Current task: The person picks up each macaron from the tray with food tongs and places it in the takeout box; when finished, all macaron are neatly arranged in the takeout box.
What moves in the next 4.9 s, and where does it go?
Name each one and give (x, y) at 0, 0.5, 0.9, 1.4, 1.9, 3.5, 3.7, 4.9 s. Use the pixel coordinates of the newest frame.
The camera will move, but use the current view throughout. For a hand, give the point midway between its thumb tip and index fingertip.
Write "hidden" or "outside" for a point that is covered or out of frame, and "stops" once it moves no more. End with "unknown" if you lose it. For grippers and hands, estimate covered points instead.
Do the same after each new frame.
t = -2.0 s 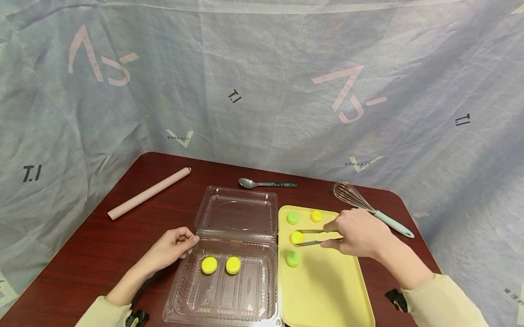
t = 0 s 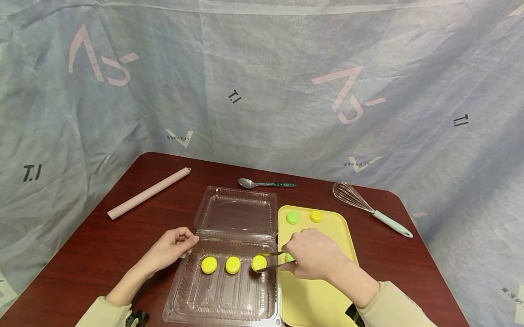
metal food tongs: (282, 259) (280, 260) (278, 261) (277, 261) (277, 261) (280, 257) (281, 254) (326, 214)
right hand: (290, 266) (289, 267) (287, 269) (285, 267) (285, 267) (280, 261) (284, 258) (328, 216)

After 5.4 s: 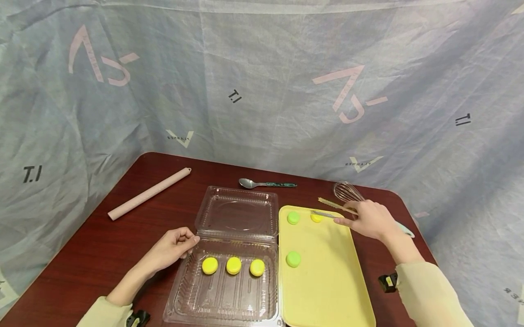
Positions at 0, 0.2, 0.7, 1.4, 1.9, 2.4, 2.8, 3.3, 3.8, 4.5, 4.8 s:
metal food tongs: (337, 211) (338, 214) (335, 220) (335, 220) (335, 220) (336, 219) (334, 217) (324, 216) (312, 219) (296, 228) (285, 233)
yellow macaron: (317, 217) (317, 217) (317, 217) (317, 216) (316, 216) (318, 215) (315, 211) (305, 211) (290, 213) (271, 224) (260, 231)
right hand: (342, 214) (342, 217) (342, 224) (340, 227) (340, 227) (340, 226) (337, 222) (329, 222) (318, 222) (301, 233) (291, 239)

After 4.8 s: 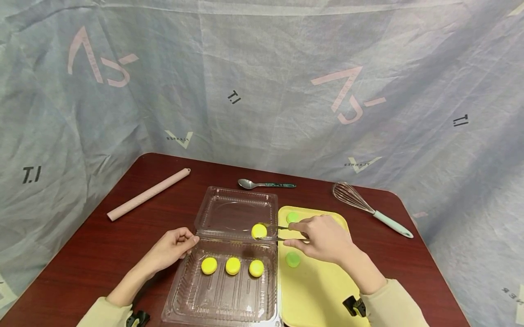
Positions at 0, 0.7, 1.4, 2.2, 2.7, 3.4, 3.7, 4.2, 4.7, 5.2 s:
metal food tongs: (284, 233) (262, 251) (240, 269) (231, 282) (229, 285) (228, 285) (229, 284) (231, 280) (253, 266) (280, 243)
yellow macaron: (260, 232) (235, 252) (213, 276) (206, 289) (204, 292) stops
right hand: (291, 239) (267, 254) (245, 271) (241, 286) (239, 288) (238, 289) (236, 288) (240, 283) (258, 266) (284, 246)

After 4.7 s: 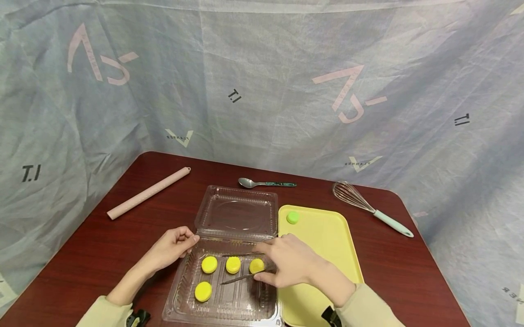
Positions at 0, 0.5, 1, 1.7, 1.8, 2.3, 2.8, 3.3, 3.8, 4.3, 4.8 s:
metal food tongs: (253, 265) (280, 242) (301, 223) (315, 213) (316, 212) (318, 212) (314, 213) stops
right hand: (258, 265) (284, 245) (305, 227) (319, 216) (320, 215) (321, 214) (317, 216) stops

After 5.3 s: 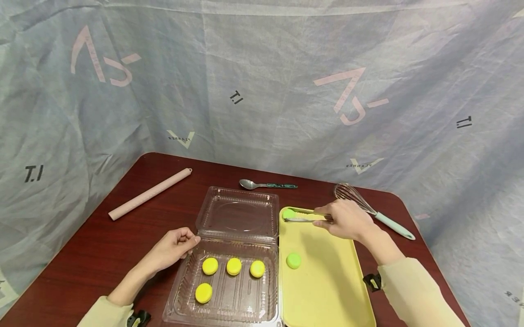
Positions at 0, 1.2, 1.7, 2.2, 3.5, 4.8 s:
metal food tongs: (312, 216) (272, 249) (261, 267) (256, 281) (255, 285) (267, 271)
green macaron: (288, 214) (244, 252) (234, 272) (230, 290) stops
right hand: (316, 219) (276, 249) (265, 267) (264, 283) (262, 287) (273, 272)

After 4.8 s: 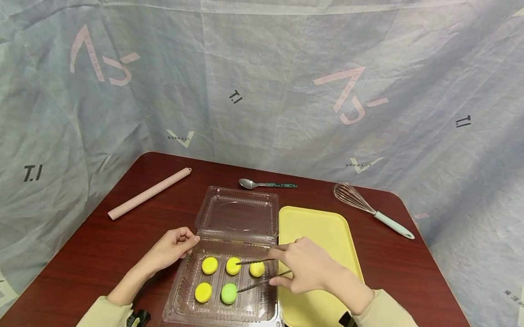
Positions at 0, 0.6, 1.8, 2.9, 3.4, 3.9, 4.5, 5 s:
metal food tongs: (267, 271) (289, 253) (319, 251) (317, 256) (317, 257) (321, 252) (315, 246) (299, 254)
green macaron: (292, 261) (292, 261) (292, 261) (293, 259) (293, 260) (297, 252) (288, 247) (272, 258)
right hand: (272, 271) (295, 256) (324, 256) (324, 261) (326, 263) (331, 259) (324, 254) (309, 260)

